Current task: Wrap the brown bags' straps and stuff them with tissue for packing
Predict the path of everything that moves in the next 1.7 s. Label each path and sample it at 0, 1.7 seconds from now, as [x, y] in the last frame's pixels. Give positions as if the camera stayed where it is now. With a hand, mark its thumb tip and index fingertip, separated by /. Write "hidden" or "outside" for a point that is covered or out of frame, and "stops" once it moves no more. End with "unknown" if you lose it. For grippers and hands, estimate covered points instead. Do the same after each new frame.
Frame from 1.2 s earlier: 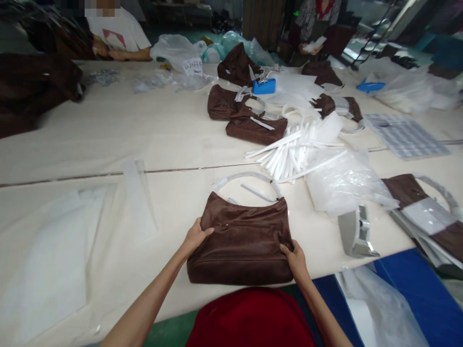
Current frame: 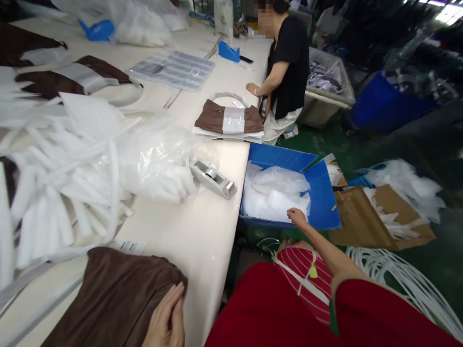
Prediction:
long white foam wrapping strip: [279, 205] [232, 244]
right hand: [289, 214]/[285, 214] [215, 321]/[203, 326]

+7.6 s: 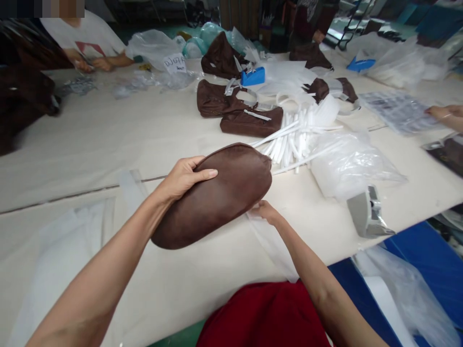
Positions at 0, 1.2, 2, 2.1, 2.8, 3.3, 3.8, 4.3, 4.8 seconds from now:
brown handbag: [213, 196] [238, 217] [243, 213] [246, 214] [249, 211] [247, 212] [251, 215] stops
long white foam wrapping strip: [271, 241] [266, 269] [258, 268] [261, 274] [251, 273] stops
left hand: [218, 172]/[217, 169] [221, 236]/[219, 235] [260, 292]/[264, 288] [260, 295]/[262, 284] [237, 238]/[240, 230] [231, 238]/[234, 234] [220, 243]/[226, 246] [216, 243]/[222, 242] [209, 251]/[218, 249]
right hand: [246, 206]/[249, 206] [281, 229]/[284, 222] [282, 215]/[282, 214] [286, 217]/[285, 214] [272, 221]/[271, 223] [284, 221]/[279, 220] [291, 230]/[279, 230] [291, 224]/[287, 222] [298, 229]/[280, 232]

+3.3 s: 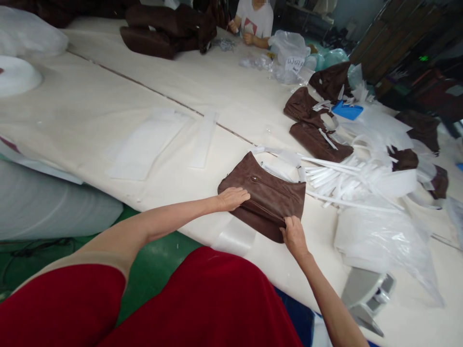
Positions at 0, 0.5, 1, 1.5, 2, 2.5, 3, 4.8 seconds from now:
brown handbag: [263, 197] [264, 201] [265, 200] [265, 202] [264, 202] [265, 204] [267, 206] [241, 184]
white rectangular foam sheet: [203, 141] [203, 141] [203, 141] [203, 141] [203, 141] [203, 141] [203, 141] [273, 180]
left hand: [239, 203]/[243, 202] [230, 198]/[232, 204] [228, 196]/[231, 199] [220, 197]/[225, 202] [249, 215]/[259, 204] [245, 219]/[256, 208] [246, 220]/[256, 208] [240, 226]/[257, 211]
right hand: [284, 228]/[281, 224] [285, 239]/[275, 229] [287, 236]/[285, 232] [289, 245]/[275, 232] [284, 246]/[271, 234] [264, 230]/[268, 216] [264, 229]/[268, 215] [275, 176]/[281, 180]

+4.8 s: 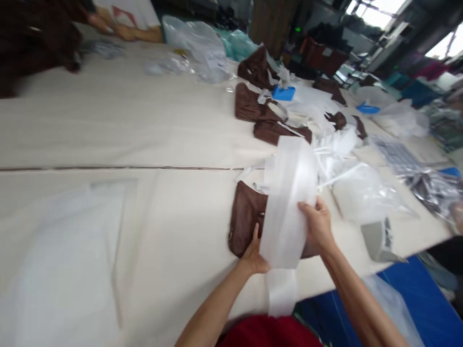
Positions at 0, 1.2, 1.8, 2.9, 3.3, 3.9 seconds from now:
brown handbag: [250, 220] [282, 217] [280, 215] [268, 215] [266, 213] [280, 215]
white rectangular foam sheet: [289, 202] [282, 266] [295, 263] [301, 257] stops
white foam stick: [340, 175] [340, 175] [340, 175] [334, 175] [353, 162] [329, 272]
left hand: [281, 266]/[287, 239] [287, 237]/[288, 232] [274, 253]/[288, 233] [253, 244]/[271, 234] [248, 241]/[267, 231] [266, 236]/[279, 230]
right hand: [300, 204]/[304, 203] [295, 255]/[300, 249] [300, 249]/[299, 248] [324, 179]/[327, 181] [345, 175]/[343, 179] [328, 273]/[325, 278]

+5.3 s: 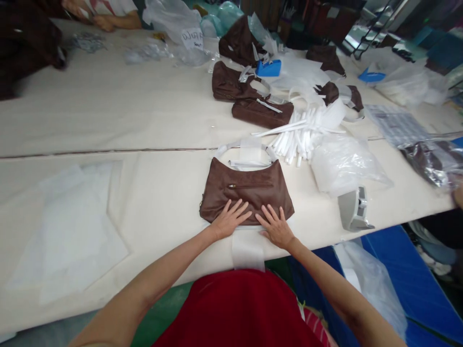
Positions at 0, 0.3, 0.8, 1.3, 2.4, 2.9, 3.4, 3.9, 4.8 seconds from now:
brown handbag: [246, 193] [245, 194] [244, 199] [246, 203] hidden hidden [250, 195] stops
long white foam wrapping strip: [248, 249] [248, 249] [248, 249] [251, 154] hidden hidden [253, 190] [250, 193] [248, 193]
left hand: [235, 221]/[250, 213] [246, 218]/[254, 209] [244, 219]/[255, 208] [245, 223]/[255, 210] unknown
right hand: [260, 227]/[254, 213] [259, 234]/[253, 219] [263, 177]/[261, 174] [249, 149]/[250, 148] unknown

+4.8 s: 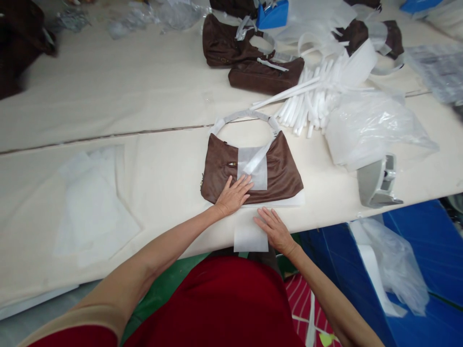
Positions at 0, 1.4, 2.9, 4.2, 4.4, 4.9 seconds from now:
brown handbag: [251, 173] [247, 175] [247, 165] [248, 173] stops
piece of clear tape: hidden hidden [403, 194] [381, 226] [350, 209] [254, 164]
left hand: [247, 195]/[253, 184] [243, 185]/[241, 189] [253, 179]/[256, 165] [253, 182]/[253, 170] [255, 184]/[256, 170] [258, 186]/[256, 169]
right hand: [268, 227]/[252, 219] [255, 181]/[258, 186] [412, 195]/[402, 196] [376, 215]/[381, 225] [355, 208]/[353, 215] [265, 168]/[265, 172]

